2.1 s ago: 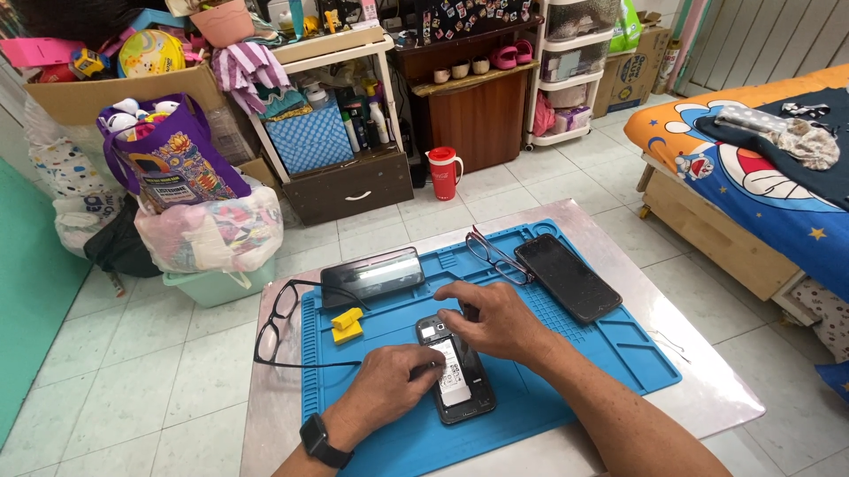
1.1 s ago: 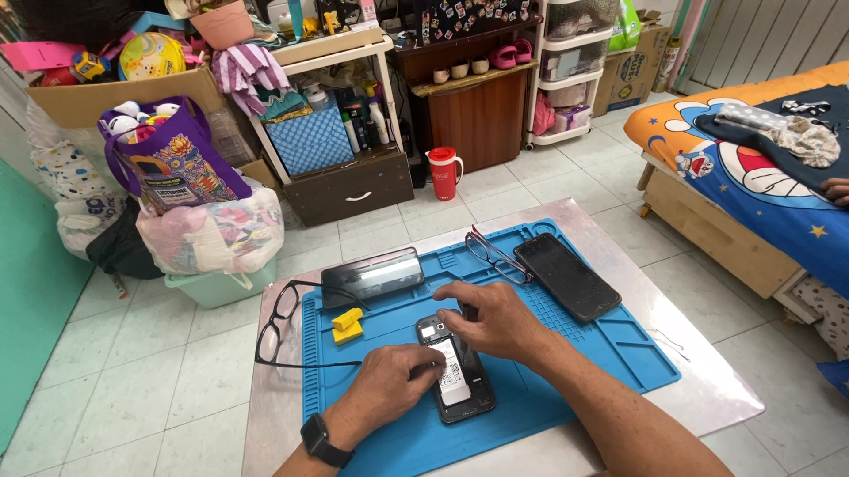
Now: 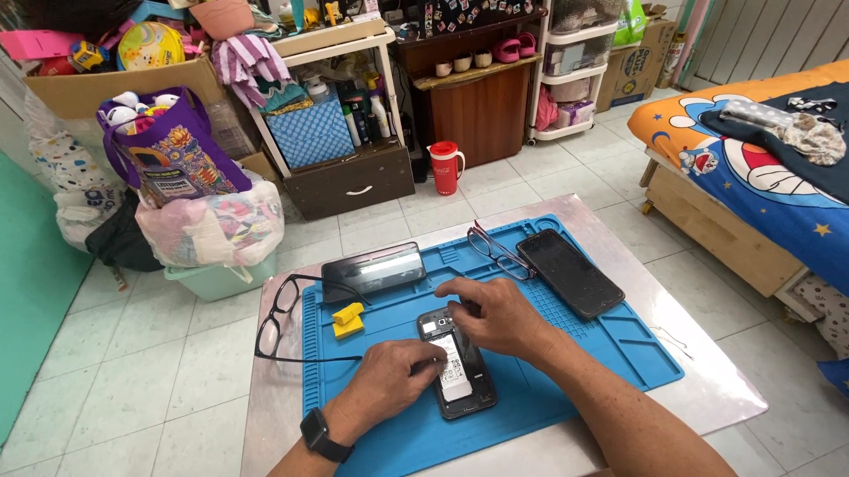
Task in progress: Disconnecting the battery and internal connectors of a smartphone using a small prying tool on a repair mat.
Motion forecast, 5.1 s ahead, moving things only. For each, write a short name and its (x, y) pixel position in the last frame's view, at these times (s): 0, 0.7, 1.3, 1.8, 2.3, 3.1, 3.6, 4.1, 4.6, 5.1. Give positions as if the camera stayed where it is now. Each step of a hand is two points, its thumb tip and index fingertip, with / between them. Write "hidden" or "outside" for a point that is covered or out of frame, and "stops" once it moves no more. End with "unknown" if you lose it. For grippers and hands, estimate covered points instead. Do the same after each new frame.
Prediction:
small brown-handled screwdriver: (471, 307) (471, 308) (469, 315) (477, 306) (483, 268) (458, 279) (457, 279) (461, 275) (475, 270) (477, 271)
right hand: (453, 305)/(439, 295) (451, 306)/(438, 297) (458, 315)/(431, 300) (458, 307)/(434, 293) (488, 245)/(484, 242) (463, 265)/(463, 270) (462, 266)/(461, 270) (466, 261)/(466, 267) (479, 256)/(476, 260) (485, 254)/(480, 251)

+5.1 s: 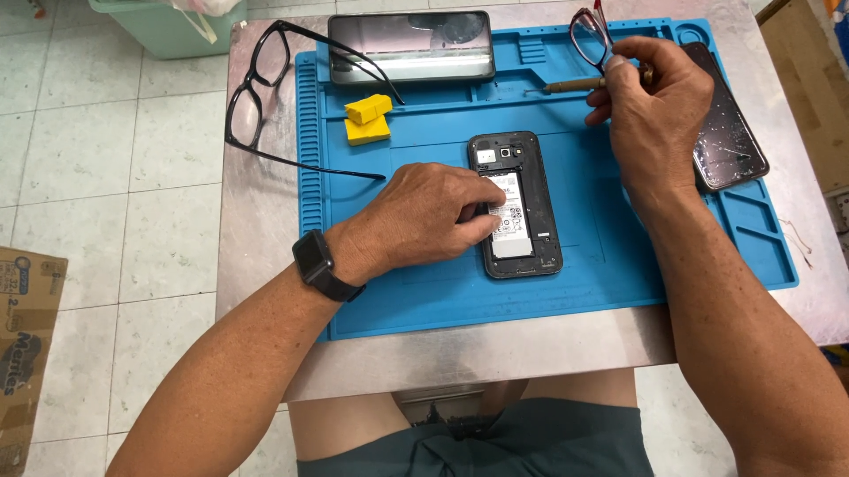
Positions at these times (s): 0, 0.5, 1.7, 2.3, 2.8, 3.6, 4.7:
left hand: (498, 224)/(502, 199) (497, 224)/(501, 199) (511, 86)/(517, 67) (516, 76)/(503, 81) (504, 83)/(506, 71) (531, 90)/(526, 77) (521, 84)/(514, 88)
right hand: (616, 56)/(607, 49) (614, 63)/(605, 59) (638, 60)/(628, 38) (635, 65)/(630, 32) (640, 62)/(625, 40) (645, 51)/(623, 40) (645, 51)/(621, 47)

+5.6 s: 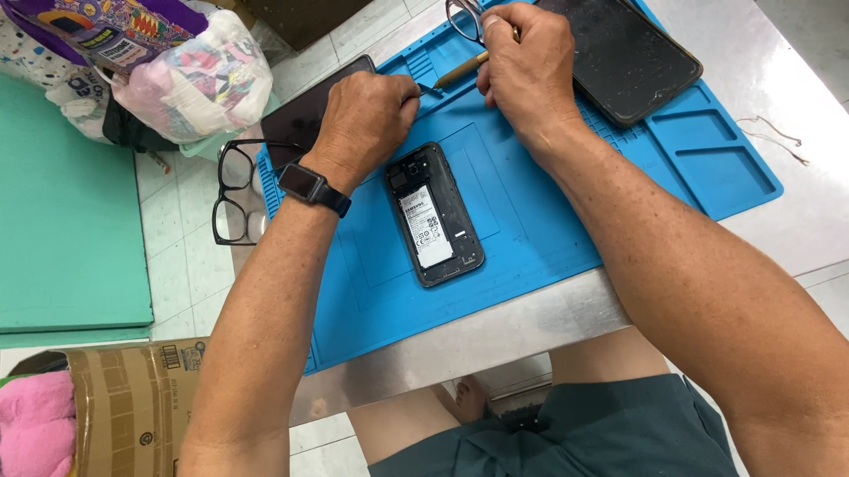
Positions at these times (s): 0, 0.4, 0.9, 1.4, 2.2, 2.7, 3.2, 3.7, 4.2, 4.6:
small brown-handled screwdriver: (471, 65) (468, 68) (444, 75) (443, 77) (441, 83) (437, 80) (435, 79) (441, 59) (436, 70) (436, 74)
left hand: (415, 94)/(411, 103) (420, 97)/(420, 99) (408, 96)/(398, 114) (407, 101)/(406, 111) (417, 97)/(417, 113) (411, 96)/(412, 115) (417, 82)/(416, 102) (393, 80)/(396, 86) (402, 85)/(403, 87) (404, 85)/(401, 90)
right hand: (492, 19)/(473, 21) (489, 23)/(469, 30) (440, 43)/(442, 13) (428, 73)/(421, 25) (444, 59)/(431, 29) (438, 58)/(423, 27) (431, 58)/(423, 29) (450, 18)/outside (439, 36)/outside (440, 37)/(436, 1)

